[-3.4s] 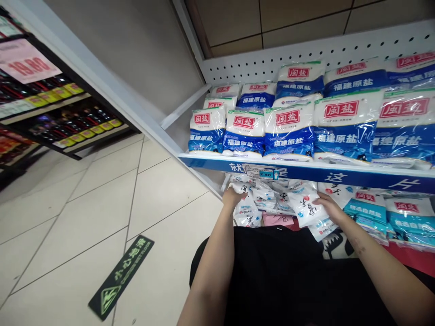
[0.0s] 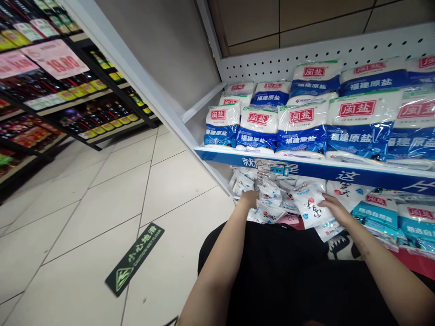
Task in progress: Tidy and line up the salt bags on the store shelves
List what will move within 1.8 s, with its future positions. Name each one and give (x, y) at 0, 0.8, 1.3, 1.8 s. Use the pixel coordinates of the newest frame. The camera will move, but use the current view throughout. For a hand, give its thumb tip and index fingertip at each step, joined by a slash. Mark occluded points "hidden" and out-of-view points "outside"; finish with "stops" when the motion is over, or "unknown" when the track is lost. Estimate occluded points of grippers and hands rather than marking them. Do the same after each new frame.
white salt bag with black calligraphy: (266, 213) (259, 213) (255, 213) hidden

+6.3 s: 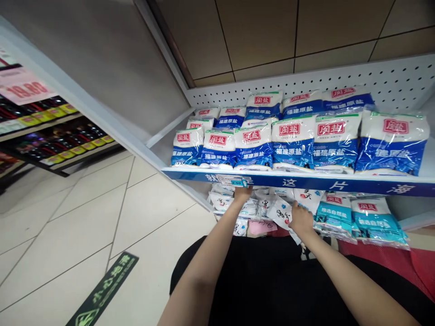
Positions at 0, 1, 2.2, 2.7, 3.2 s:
left hand: (253, 183)/(251, 175) (269, 181)/(266, 171) unknown
right hand: (294, 222)/(294, 209) (303, 202)/(319, 203) (307, 189)/(307, 195) (302, 192)/(302, 192) (279, 209)/(281, 195)

